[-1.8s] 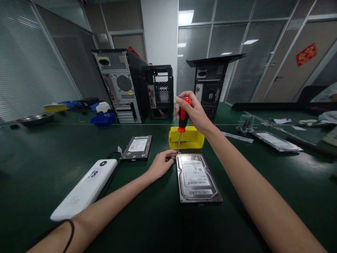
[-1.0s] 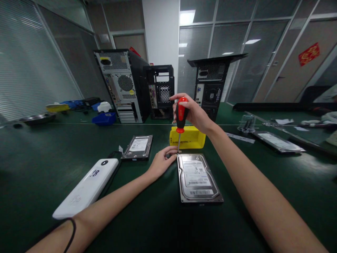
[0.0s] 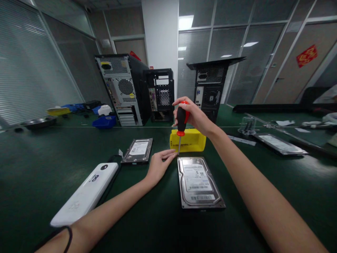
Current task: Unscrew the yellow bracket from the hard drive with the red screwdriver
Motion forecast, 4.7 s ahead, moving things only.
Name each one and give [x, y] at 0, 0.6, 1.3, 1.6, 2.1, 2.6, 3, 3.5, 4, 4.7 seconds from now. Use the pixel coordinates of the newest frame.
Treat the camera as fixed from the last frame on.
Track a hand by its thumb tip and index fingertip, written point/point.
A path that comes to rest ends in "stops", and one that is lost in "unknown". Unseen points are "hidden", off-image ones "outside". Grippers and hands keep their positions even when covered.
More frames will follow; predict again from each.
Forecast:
left hand: [177, 155]/[177, 150] [178, 158]/[181, 156] stops
right hand: [179, 104]/[176, 105] [176, 107]/[179, 105] [178, 104]/[175, 103] [173, 109]/[178, 108] [173, 107]/[178, 107] [174, 108]/[177, 106] [175, 105]/[171, 105] [181, 100]/[171, 106] [190, 94]/[179, 106] [183, 101]/[176, 103]

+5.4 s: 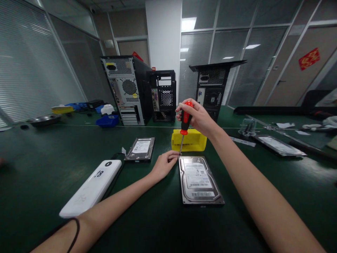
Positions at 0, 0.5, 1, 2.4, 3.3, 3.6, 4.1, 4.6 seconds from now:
right hand: [181, 106]/[182, 106] [181, 104]/[182, 107] [177, 109]/[181, 109] [181, 106]/[178, 104] [180, 105]/[178, 105] [176, 110]/[183, 108] [179, 107]/[182, 109] [182, 104]/[178, 107]

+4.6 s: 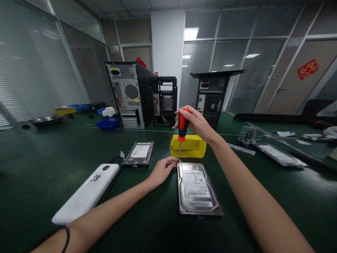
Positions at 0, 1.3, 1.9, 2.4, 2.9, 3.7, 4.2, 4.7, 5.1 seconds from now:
left hand: [176, 163]/[182, 163] [175, 170]/[181, 161] [177, 169]/[182, 162] stops
right hand: [182, 111]/[179, 114] [176, 117]/[180, 113] [178, 114]/[181, 112] [181, 111]/[184, 112] [180, 113]/[178, 114] [179, 114]/[179, 115] [175, 120]/[182, 118] [178, 115]/[180, 117] [178, 116]/[177, 115]

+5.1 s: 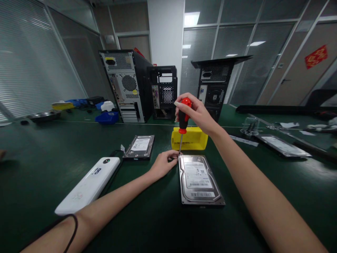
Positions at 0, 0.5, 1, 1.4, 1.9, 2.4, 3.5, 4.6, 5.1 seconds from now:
right hand: [178, 105]/[177, 104] [179, 107]/[177, 104] [177, 107]/[181, 103] [180, 103]/[179, 104] [183, 100]/[177, 104] [186, 99]/[176, 101] [179, 107]/[179, 106] [183, 100]/[179, 107] [185, 100]/[177, 104]

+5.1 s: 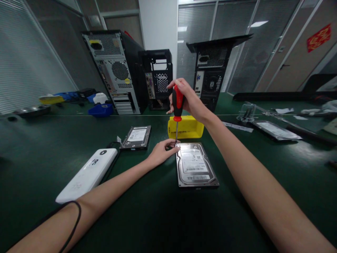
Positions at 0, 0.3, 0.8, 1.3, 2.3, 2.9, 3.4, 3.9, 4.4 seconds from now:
left hand: [180, 147]/[181, 143] [180, 147]/[181, 143] [179, 146]/[180, 142] [172, 141]/[175, 137] [173, 143]/[175, 135] [173, 144]/[176, 137] [175, 147]/[180, 143] stops
right hand: [178, 83]/[170, 89] [171, 90]/[177, 91] [176, 83]/[171, 90] [172, 91]/[184, 85] [175, 86]/[173, 84] [174, 85]/[172, 88] [172, 89]/[178, 90] [173, 86]/[176, 90] [177, 83]/[173, 88]

